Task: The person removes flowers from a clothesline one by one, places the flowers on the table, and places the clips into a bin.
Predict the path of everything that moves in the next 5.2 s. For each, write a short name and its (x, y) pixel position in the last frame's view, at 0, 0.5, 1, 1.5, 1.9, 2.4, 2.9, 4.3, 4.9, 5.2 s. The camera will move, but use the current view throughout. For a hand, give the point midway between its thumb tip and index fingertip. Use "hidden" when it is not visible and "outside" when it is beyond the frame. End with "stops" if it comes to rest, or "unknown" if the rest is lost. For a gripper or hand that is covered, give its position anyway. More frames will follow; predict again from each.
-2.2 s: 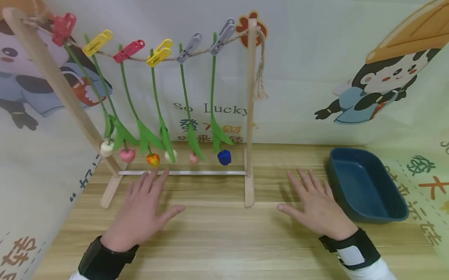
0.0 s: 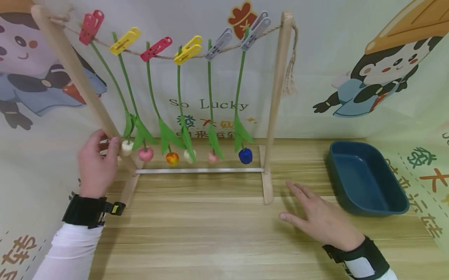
wooden clothesline rack: (184, 109) (206, 110) (224, 111) (237, 111) (242, 111) (243, 112) (239, 113) stops
white tulip: (123, 102) (144, 103) (162, 103) (176, 103) (179, 104) (182, 105) (180, 105) (180, 100) (177, 109) (171, 121)
pink tulip: (133, 102) (155, 103) (174, 103) (188, 104) (192, 104) stops
orange tulip: (156, 108) (177, 109) (194, 110) (208, 110) (212, 110) stops
white tulip: (181, 108) (201, 109) (219, 110) (232, 111) (235, 111) stops
red clothespin: (91, 26) (121, 28) (145, 30) (166, 31) (171, 31) (174, 32) (174, 32) (173, 35) (182, 28) (191, 32)
yellow clothespin: (125, 41) (153, 43) (177, 44) (197, 44) (201, 44) (201, 45) (188, 43) stops
red clothespin: (156, 49) (183, 50) (207, 52) (225, 53) (229, 53) stops
yellow clothespin: (188, 50) (216, 52) (240, 53) (258, 54) (263, 54) (263, 54) (260, 50) stops
left hand: (118, 133) (135, 134) (148, 136) (159, 137) (162, 137) (162, 137) (149, 123) (178, 91) (177, 104) (171, 115)
right hand: (274, 194) (273, 195) (273, 196) (271, 197) (270, 197) (266, 195) (244, 172) (171, 29) (180, 25) (189, 32)

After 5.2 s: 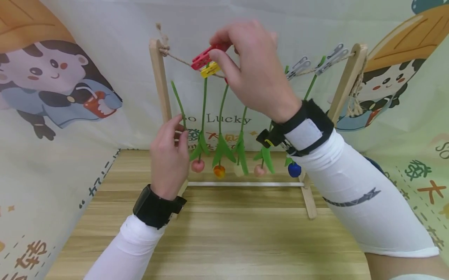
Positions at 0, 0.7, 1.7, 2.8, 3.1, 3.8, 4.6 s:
white tulip: (184, 131) hidden (202, 215) stops
red clothespin: (207, 57) (254, 142) (352, 176) (352, 197) (349, 197) stops
left hand: (184, 126) (195, 167) (220, 211) (218, 212) (217, 208) (211, 183) (194, 134)
right hand: (206, 57) (251, 146) (339, 176) (338, 196) (338, 191) (319, 163) (263, 115)

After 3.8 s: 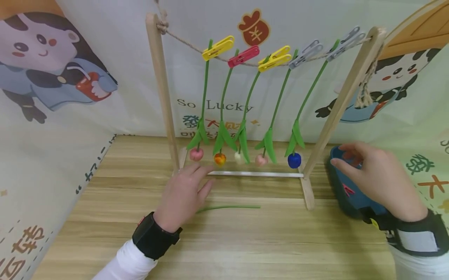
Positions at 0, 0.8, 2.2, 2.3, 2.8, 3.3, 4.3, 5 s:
pink tulip: (203, 106) (203, 106) (204, 108) (204, 108) (200, 116) (201, 135) (201, 199) (201, 208)
yellow clothespin: (218, 48) (218, 48) (218, 51) (219, 51) (235, 45) (268, 79) (343, 150) (353, 173)
left hand: (210, 173) (194, 122) (203, 100) (203, 101) (200, 109) (200, 132) (216, 190) (221, 204)
right hand: (322, 155) (269, 104) (222, 51) (222, 51) (237, 45) (266, 86) (335, 153) (342, 172)

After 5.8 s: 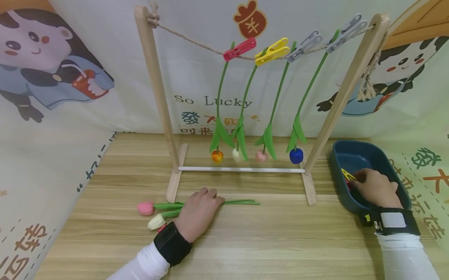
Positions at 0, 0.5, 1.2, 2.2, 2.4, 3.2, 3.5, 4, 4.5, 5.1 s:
orange tulip: (218, 107) (218, 107) (218, 107) (218, 107) (217, 108) (214, 113) (213, 116) (205, 130) (203, 154) (193, 194)
red clothespin: (240, 50) (240, 50) (240, 50) (240, 51) (240, 51) (242, 53) (251, 46) (273, 65) (314, 116) (350, 151)
left hand: (213, 200) (212, 192) (204, 146) (213, 99) (214, 101) (213, 106) (212, 110) (206, 123) (205, 150) (207, 181)
right hand: (340, 175) (340, 161) (317, 124) (242, 50) (241, 53) (243, 52) (252, 45) (274, 71) (309, 121) (340, 152)

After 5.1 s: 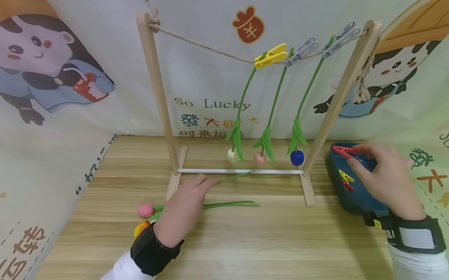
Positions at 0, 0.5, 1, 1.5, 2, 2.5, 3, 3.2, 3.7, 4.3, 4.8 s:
orange tulip: (193, 194) (193, 206) (194, 207) (193, 208) (198, 212) stops
white tulip: (239, 110) (239, 110) (239, 110) (239, 110) (239, 110) (239, 110) (239, 110) (239, 110) (240, 111) (238, 114) (233, 120)
red clothespin: (346, 152) (361, 175) (359, 184) (354, 187) stops
left hand: (206, 182) (213, 195) (213, 197) (212, 197) (210, 186) (209, 155) (217, 120) (223, 110) (236, 106) (235, 110) (230, 116)
right hand: (337, 153) (348, 175) (349, 187) (347, 186) (340, 168) (329, 136) (299, 82) (282, 65) (270, 58) (271, 56) (281, 55)

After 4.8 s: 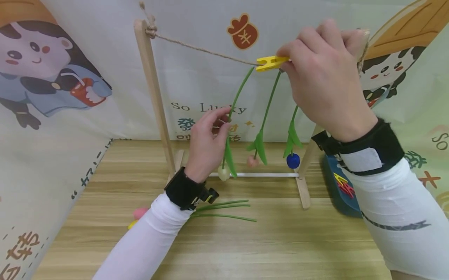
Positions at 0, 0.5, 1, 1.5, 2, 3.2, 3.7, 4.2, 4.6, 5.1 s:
white tulip: (229, 123) (216, 141) (205, 174) (202, 197) (198, 206) stops
yellow clothespin: (272, 63) (281, 89) (302, 132) (333, 156) (353, 170) (354, 184) stops
left hand: (226, 119) (216, 137) (214, 168) (212, 189) (207, 198) (211, 193) (212, 174) (218, 148) (229, 130) (244, 113)
right hand: (274, 60) (282, 92) (299, 134) (326, 157) (341, 171) (347, 177) (346, 154) (344, 125) (338, 97) (303, 60)

